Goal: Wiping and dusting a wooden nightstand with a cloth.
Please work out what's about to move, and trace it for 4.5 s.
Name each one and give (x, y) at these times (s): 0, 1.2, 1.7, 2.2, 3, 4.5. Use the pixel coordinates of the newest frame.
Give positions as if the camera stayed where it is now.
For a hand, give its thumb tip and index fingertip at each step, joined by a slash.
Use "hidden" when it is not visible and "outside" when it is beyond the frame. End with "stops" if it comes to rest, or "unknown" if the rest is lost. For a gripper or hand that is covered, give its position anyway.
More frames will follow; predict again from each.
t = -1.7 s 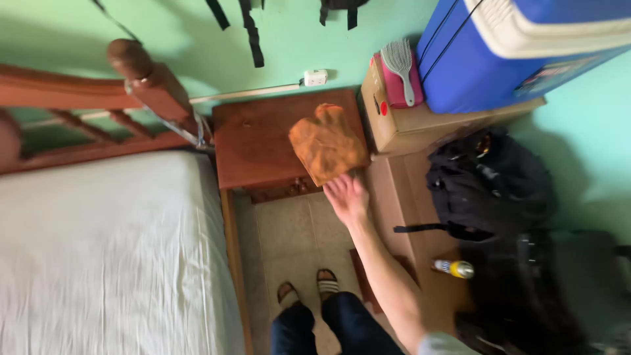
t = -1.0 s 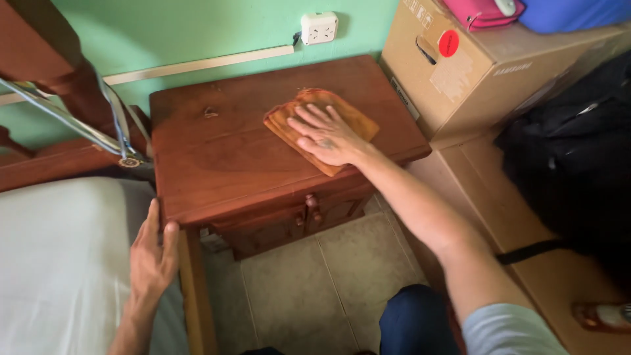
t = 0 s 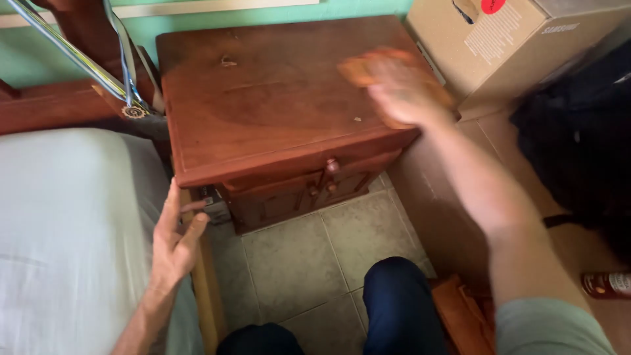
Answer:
orange cloth: (394, 85) (458, 116) (394, 196) (386, 180) (384, 176) (382, 185)
wooden cabinet door with knob: (352, 182) (352, 182) (352, 182) (377, 171) (381, 170) (383, 166)
left hand: (203, 221)/(178, 178) (286, 248)/(292, 232) (349, 179)/(352, 152) (380, 179)/(375, 186) (388, 175)/(387, 182) (397, 175)/(397, 176)
right hand: (378, 86)/(375, 61) (464, 136)/(449, 123) (397, 190)/(397, 181) (384, 182)/(385, 176) (377, 179)/(381, 171) (375, 197)/(376, 192)

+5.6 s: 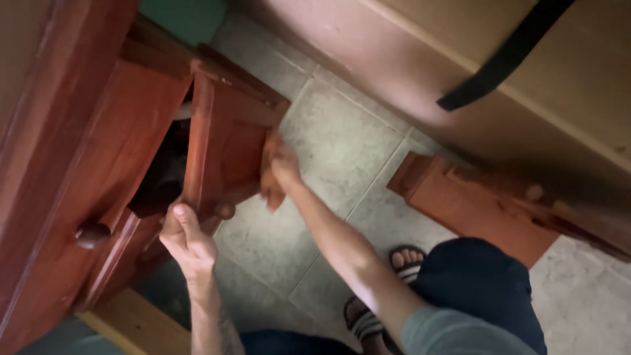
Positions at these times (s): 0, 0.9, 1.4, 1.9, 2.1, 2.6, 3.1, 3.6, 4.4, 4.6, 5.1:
orange cloth: (272, 168) (241, 125) (204, 193) (196, 85) (177, 171) (187, 173) (273, 131) (256, 126) (256, 155) (250, 155) (233, 175)
wooden cabinet door with knob: (232, 138) (213, 143) (213, 129) (214, 167) (196, 132) (190, 139) (202, 144) (197, 142) (191, 143) (187, 144) (192, 147)
left hand: (178, 205)/(206, 194) (183, 198)/(199, 183) (177, 203)/(201, 193) (185, 206)/(203, 183) (181, 204)/(216, 193) (172, 209)/(187, 182) (172, 201)/(194, 174) (159, 190)/(203, 181) (181, 192)/(208, 192) (171, 189)/(190, 182) (167, 190)/(198, 185)
right hand: (275, 158)/(274, 150) (236, 140)/(227, 149) (178, 248)/(173, 199) (181, 122)/(194, 76) (166, 219)/(167, 168) (182, 194)/(198, 160) (257, 122)/(276, 125) (248, 133)/(253, 129) (254, 138)/(265, 128) (247, 138)/(254, 127) (232, 165)/(236, 160)

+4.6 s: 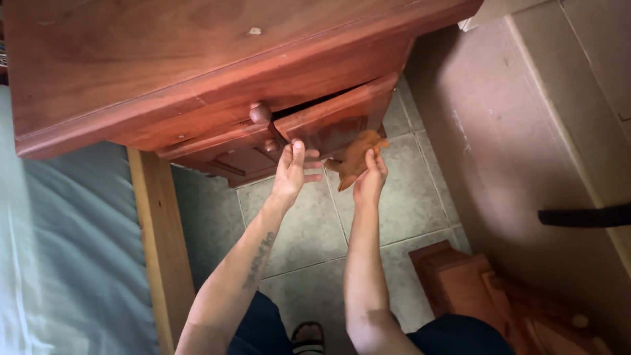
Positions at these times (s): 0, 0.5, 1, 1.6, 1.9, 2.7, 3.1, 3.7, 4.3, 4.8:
orange cloth: (357, 158) (337, 163) (308, 159) (246, 217) (229, 216) (173, 206) (152, 173) (198, 166) (157, 191) (191, 182)
wooden cabinet door with knob: (337, 120) (336, 124) (310, 107) stops
wooden cabinet door with knob: (229, 158) (229, 158) (229, 158) (229, 158) (203, 171) (183, 189) (176, 181) (177, 163) stops
left hand: (296, 142)/(305, 146) (291, 140)/(305, 151) (280, 142)/(308, 143) (232, 200)/(241, 198) (216, 208)/(219, 210) (196, 198)/(162, 195) (127, 159)/(125, 150) (175, 143)/(173, 136) (148, 175)/(147, 164) (178, 167)/(184, 159)
right hand: (369, 146)/(374, 140) (343, 156)/(347, 155) (302, 139)/(300, 134) (248, 169)/(237, 151) (227, 181)/(246, 187) (206, 190)/(204, 186) (196, 201)/(200, 186) (199, 174)/(199, 169) (190, 173)/(192, 182) (189, 169)/(193, 177)

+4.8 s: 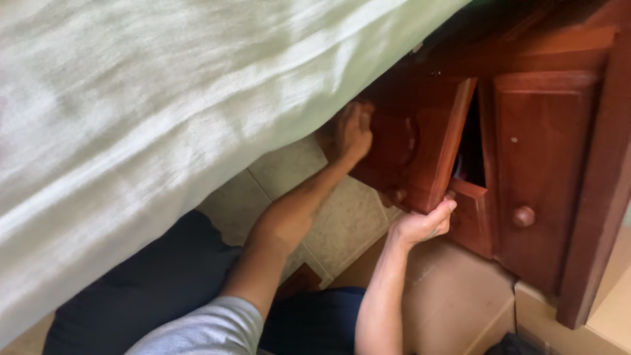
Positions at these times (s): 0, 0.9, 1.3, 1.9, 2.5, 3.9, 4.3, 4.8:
orange cloth: (345, 123) (331, 162) (336, 152) (335, 152) (340, 146) (339, 140) (368, 146) (385, 154)
wooden cabinet door with knob: (406, 140) (402, 147) (405, 155) (399, 155) (386, 161) (387, 166) stops
left hand: (366, 112)/(370, 112) (347, 141)/(348, 150) (352, 130)/(353, 137) (351, 138)/(350, 142) (364, 145)/(368, 146) (347, 156)/(347, 150) (373, 162)/(370, 166) (396, 176)/(393, 159)
right hand: (455, 197)/(431, 187) (462, 206)/(437, 203) (463, 213)/(437, 210) (455, 216)/(431, 214) (447, 219)/(421, 215) (447, 222)/(422, 222) (447, 226)/(424, 226) (448, 229)/(422, 225)

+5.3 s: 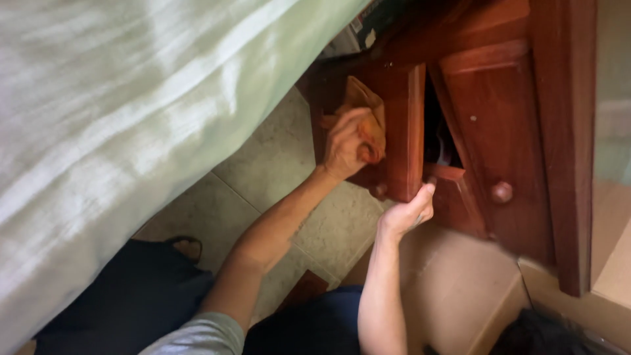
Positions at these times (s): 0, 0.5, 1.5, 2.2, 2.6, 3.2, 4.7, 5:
orange cloth: (364, 116) (369, 131) (375, 133) (369, 136) (378, 154) (343, 152) (309, 80) (305, 103)
left hand: (381, 157)/(377, 129) (394, 151)/(378, 125) (382, 147)/(380, 150) (376, 149)/(370, 157) (384, 169)/(373, 174) (353, 166)/(347, 160) (317, 81)/(309, 70) (324, 97)/(321, 96)
right hand: (433, 184)/(407, 184) (433, 181)/(411, 179) (441, 183)/(420, 183) (434, 186)/(414, 183) (445, 188)/(424, 186) (452, 173)/(429, 171) (443, 179)/(417, 179) (442, 176)/(421, 174)

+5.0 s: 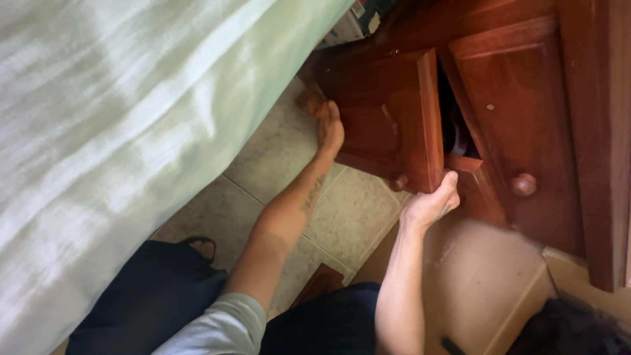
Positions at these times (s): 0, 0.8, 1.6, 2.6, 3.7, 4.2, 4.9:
orange cloth: (314, 105) (322, 122) (381, 80) (379, 63) (321, 100) (321, 81) (309, 101)
wooden cabinet door with knob: (383, 118) (379, 117) (364, 118) (365, 122) (368, 102) (370, 94) (376, 104)
left hand: (333, 97)/(329, 97) (337, 124)/(331, 123) (397, 122)/(398, 79) (387, 101)/(388, 55) (338, 112)/(340, 116) (333, 84)/(330, 97) (325, 102)/(320, 107)
right hand: (454, 170)/(432, 170) (445, 173)/(422, 175) (417, 154)/(397, 173) (413, 158)/(392, 169) (418, 148)/(398, 169) (426, 155)/(403, 164) (420, 149)/(419, 154)

